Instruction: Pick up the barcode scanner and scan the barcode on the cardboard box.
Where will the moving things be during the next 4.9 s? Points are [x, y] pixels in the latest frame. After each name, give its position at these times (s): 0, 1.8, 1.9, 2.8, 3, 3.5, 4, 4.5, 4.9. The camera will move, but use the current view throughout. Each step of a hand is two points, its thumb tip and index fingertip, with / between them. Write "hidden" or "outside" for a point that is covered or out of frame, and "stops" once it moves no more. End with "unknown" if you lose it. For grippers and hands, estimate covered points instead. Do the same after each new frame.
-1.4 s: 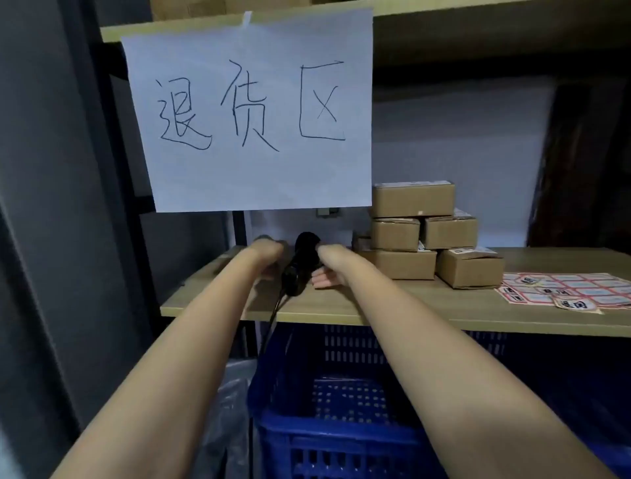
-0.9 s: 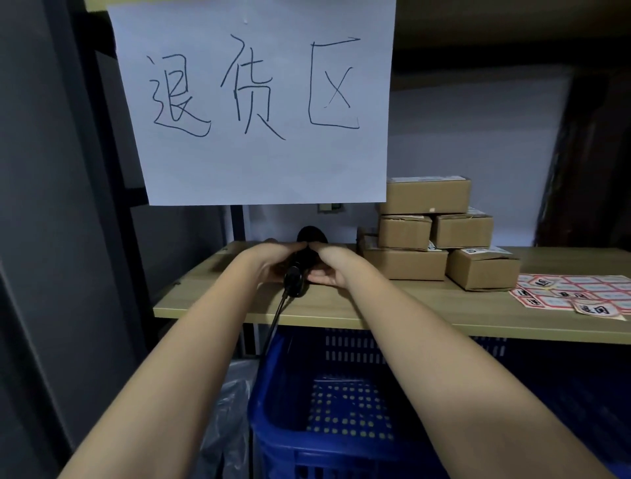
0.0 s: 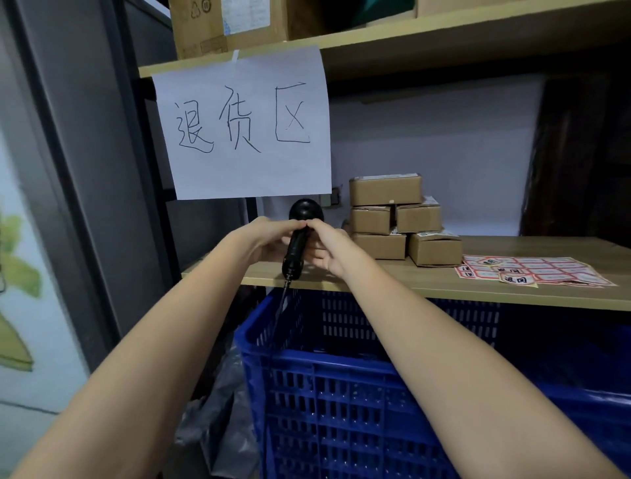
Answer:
black barcode scanner: [299, 235] [415, 188] [415, 188] [463, 193] [509, 197] [523, 249] [508, 252] [501, 247] [509, 238]
small cardboard box with shipping label: [385, 190] [385, 190] [380, 187] [405, 187] [419, 211] [399, 224] [388, 224] stops
right hand: [302, 224]/[301, 232] [396, 199]/[403, 196] [396, 200]/[401, 196] [442, 210]/[446, 207] [489, 225]/[486, 210] [507, 274]/[516, 273] [507, 284]/[517, 280] [501, 281]/[508, 279] [502, 276]/[507, 274]

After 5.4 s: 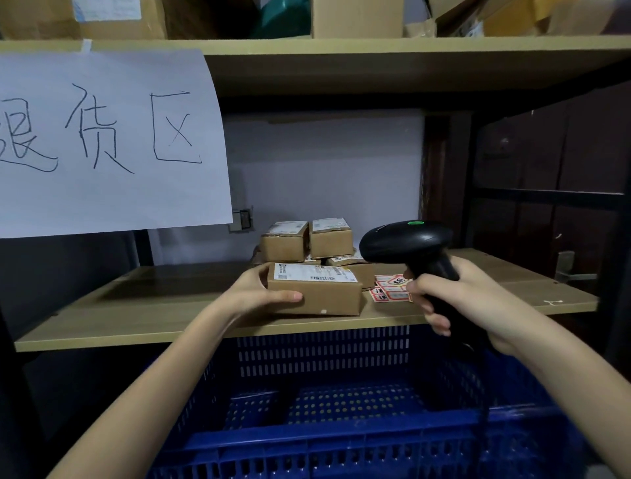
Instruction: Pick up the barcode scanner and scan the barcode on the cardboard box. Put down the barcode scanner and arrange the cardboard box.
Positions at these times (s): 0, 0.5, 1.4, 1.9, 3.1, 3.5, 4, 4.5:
black barcode scanner: [426, 259] [377, 271] [203, 275] [200, 275] [199, 269] [192, 281] stops
small cardboard box with shipping label: [314, 288] [312, 293] [317, 292] [317, 292] [317, 292] [325, 292] [319, 296] [307, 301]
left hand: [303, 300]/[287, 271] [293, 284]/[262, 268] [190, 277]/[205, 276] [188, 267]/[193, 269] [193, 264]/[183, 259] [293, 294]/[290, 265] [329, 299]/[321, 272] [341, 318]/[308, 286]
right hand: [404, 286]/[416, 288] [377, 264]/[369, 288] [197, 261]/[196, 273] [192, 278]/[199, 277] [207, 270]/[204, 267] [342, 246]/[324, 247] [358, 267]/[340, 274] [341, 284]/[323, 280]

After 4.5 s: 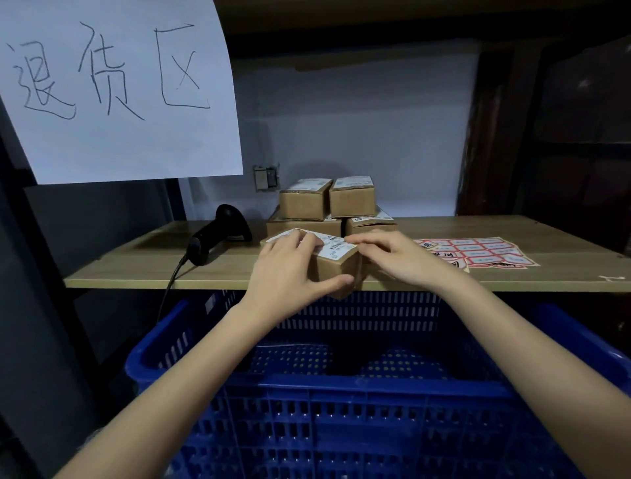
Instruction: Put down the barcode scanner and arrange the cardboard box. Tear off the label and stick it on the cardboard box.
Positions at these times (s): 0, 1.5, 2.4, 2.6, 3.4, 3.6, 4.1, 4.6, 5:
red-bordered sticker with handwritten characters: [455, 264] [450, 262] [388, 252] [341, 270] [317, 276] [320, 278] [319, 282] [334, 265] [339, 276]
yellow sticker backing paper: hidden hidden hidden hidden hidden hidden [294, 291] [261, 256] [267, 270]
left hand: [352, 278]/[321, 244] [350, 263]/[358, 240] [370, 255]/[358, 234] [335, 262]/[323, 245] [305, 280]/[293, 269] [304, 286]/[297, 270] [301, 292]/[298, 276] [244, 257]/[252, 254] [263, 268]/[253, 255]
right hand: [356, 243]/[339, 239] [456, 258]/[469, 263] [392, 249]/[412, 236] [344, 264]/[360, 248] [301, 286]/[313, 281] [306, 287]/[320, 282] [317, 284]/[323, 288] [345, 261]/[347, 267] [349, 271]/[352, 278]

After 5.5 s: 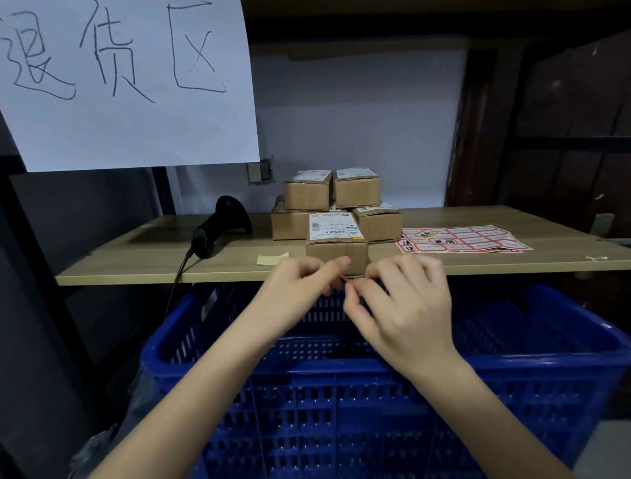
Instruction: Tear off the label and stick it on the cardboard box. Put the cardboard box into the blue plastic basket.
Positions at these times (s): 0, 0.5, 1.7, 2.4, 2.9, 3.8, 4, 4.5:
small cardboard box with shipping label: [336, 242] [336, 242] [333, 240] [336, 240] [335, 241] [345, 233] [361, 235] [451, 234]
red-bordered sticker with handwritten characters: [347, 279] [343, 267] [338, 252] [340, 251] [340, 252] [346, 281] [363, 285] [449, 286]
left hand: [350, 257]/[338, 297] [335, 256]/[334, 270] [330, 250]/[313, 251] [336, 253]/[325, 235] [303, 223]/[301, 217] [321, 239]/[320, 212] [339, 243]/[334, 214] [430, 245]/[422, 216]
right hand: [358, 271]/[366, 285] [347, 263]/[349, 256] [349, 251]/[363, 246] [339, 254]/[344, 229] [374, 222]/[361, 220] [371, 263]/[365, 233] [387, 268]/[386, 233] [482, 271]/[474, 232]

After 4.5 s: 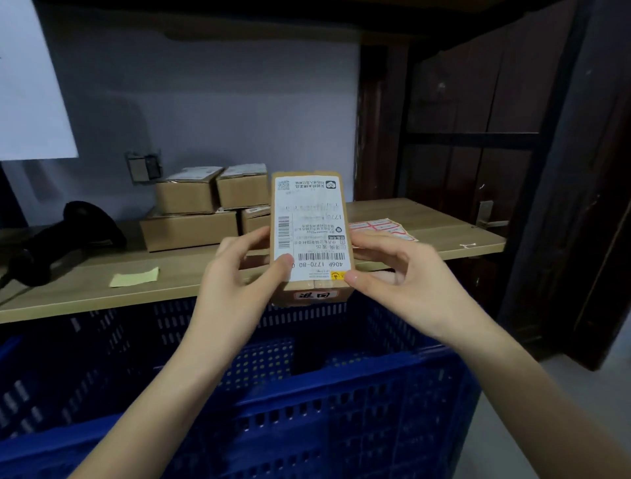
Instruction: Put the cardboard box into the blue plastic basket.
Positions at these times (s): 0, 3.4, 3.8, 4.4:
small cardboard box with shipping label: [311, 237] [361, 366] [361, 366] hidden

